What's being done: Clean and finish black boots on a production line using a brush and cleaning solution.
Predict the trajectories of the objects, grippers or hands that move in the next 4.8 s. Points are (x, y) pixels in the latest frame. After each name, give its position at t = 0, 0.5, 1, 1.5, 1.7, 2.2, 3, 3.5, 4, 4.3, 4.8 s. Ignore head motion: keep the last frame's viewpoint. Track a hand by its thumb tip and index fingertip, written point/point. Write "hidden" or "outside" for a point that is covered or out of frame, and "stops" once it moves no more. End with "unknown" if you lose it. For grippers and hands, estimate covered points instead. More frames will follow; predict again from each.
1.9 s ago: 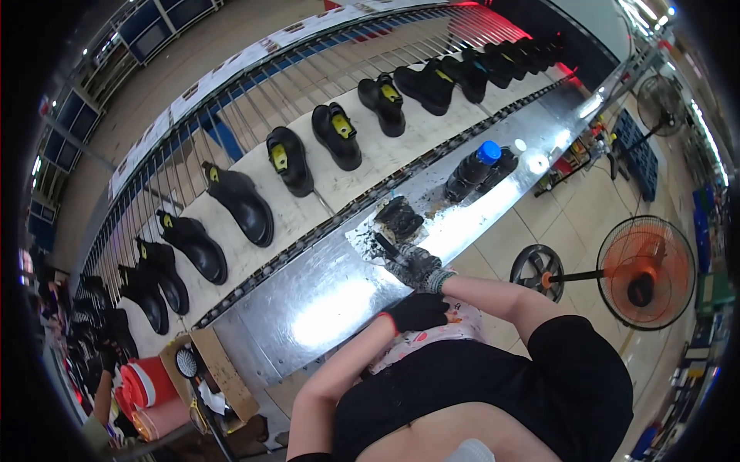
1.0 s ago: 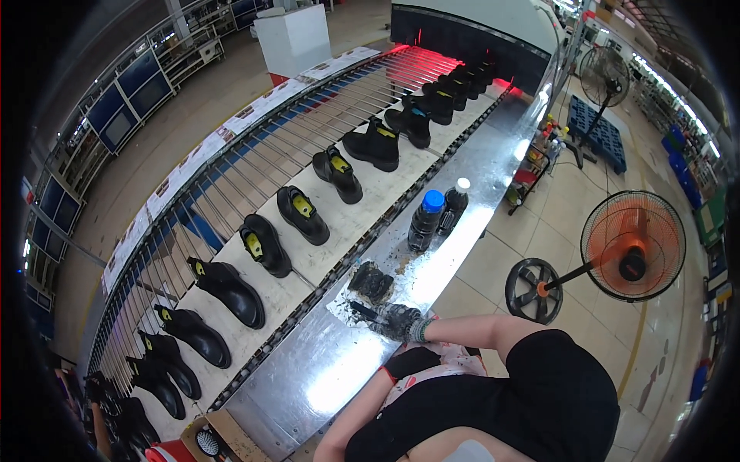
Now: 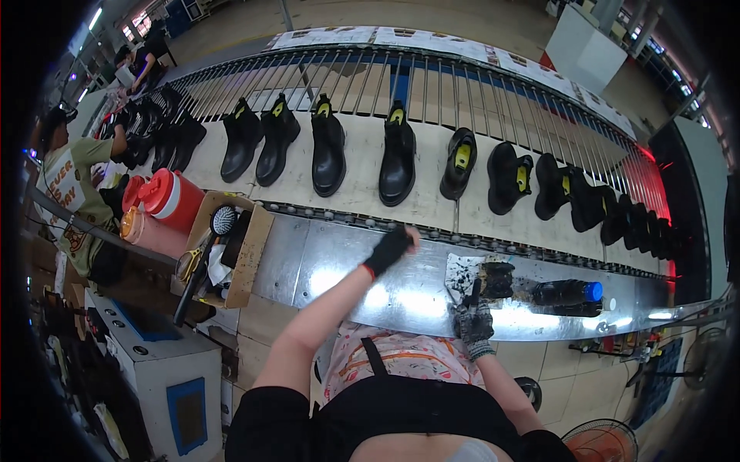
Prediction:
black ankle boot with yellow last: (398, 159) (398, 147) (377, 214) (364, 273) (364, 278) (348, 282) (382, 307) (388, 309) (377, 305) (364, 281) (347, 256)
syringe applicator with black liquid: (475, 293) (478, 294) (484, 288) (495, 307) (493, 317) (502, 306) (448, 293) (446, 291) (444, 288) (426, 282) (406, 286)
left hand: (414, 239)/(418, 241) (406, 149)/(383, 149) (390, 209)/(367, 201) (373, 238)/(367, 224) (391, 199)/(400, 208) (306, 253)/(358, 257) (326, 284)/(375, 288) (323, 289)/(374, 291) (315, 275)/(371, 283) (292, 242)/(349, 260) (276, 209)/(320, 225)
right hand: (457, 305)/(465, 301) (461, 307)/(463, 304) (472, 302)/(468, 305) (484, 317)/(483, 309) (485, 327)/(494, 314) (495, 318)/(517, 305) (471, 334)/(454, 307) (469, 333)/(454, 305) (467, 318)/(455, 300) (444, 318)/(430, 298) (423, 300)/(412, 289)

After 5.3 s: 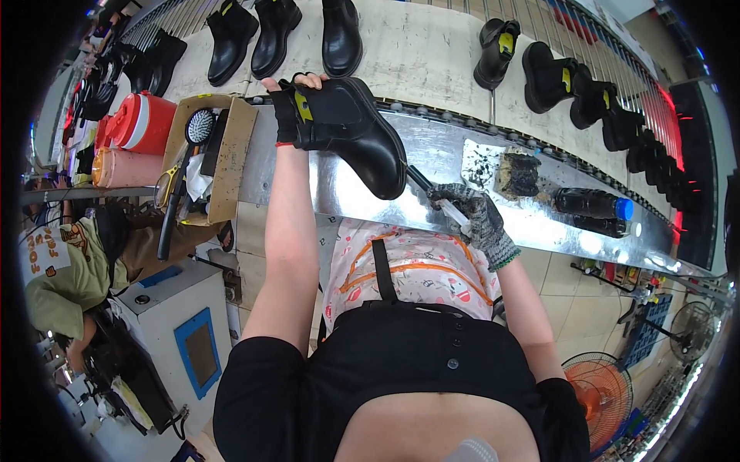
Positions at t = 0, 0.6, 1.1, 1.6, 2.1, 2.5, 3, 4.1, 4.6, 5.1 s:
black ankle boot with yellow last: (349, 133) (356, 133) (368, 130) (382, 141) (396, 159) (397, 164) (404, 165) (408, 129) (428, 35) (434, 40)
syringe applicator with black liquid: (432, 192) (439, 195) (456, 190) (467, 174) (456, 177) (447, 194) (458, 215) (519, 197) (510, 197) (507, 202)
left hand: (258, 82)/(307, 89) (258, 80)/(305, 87) (311, 75)/(305, 74) (348, 123)/(313, 116) (373, 179)/(338, 166) (374, 202)/(350, 178) (391, 213)/(375, 187) (389, 152)/(395, 139) (431, 41)/(411, 30) (403, 145)/(401, 120)
right hand: (445, 208)/(433, 192) (477, 188)/(446, 190) (512, 181)/(462, 184) (513, 173)/(473, 171) (467, 180)/(455, 173) (472, 196)/(451, 187) (502, 207)/(463, 208) (496, 219)/(519, 203) (487, 214)/(494, 203) (483, 216)/(491, 206)

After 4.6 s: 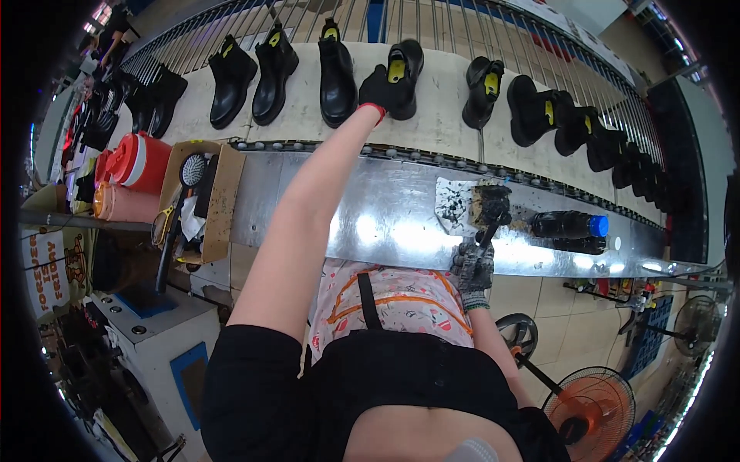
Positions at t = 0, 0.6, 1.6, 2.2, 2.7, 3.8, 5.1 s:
syringe applicator with black liquid: (491, 229) (489, 234) (490, 231) (491, 232) (492, 231) (454, 216) (435, 193)
left hand: (408, 83)/(390, 73) (385, 186)/(382, 162) (385, 186)/(381, 164) unknown
right hand: (469, 247)/(476, 236) (465, 250)/(473, 239) (466, 245)/(472, 238) (467, 243)/(473, 237) (469, 242)/(475, 235) (435, 233)/(437, 225) (413, 209)/(426, 204)

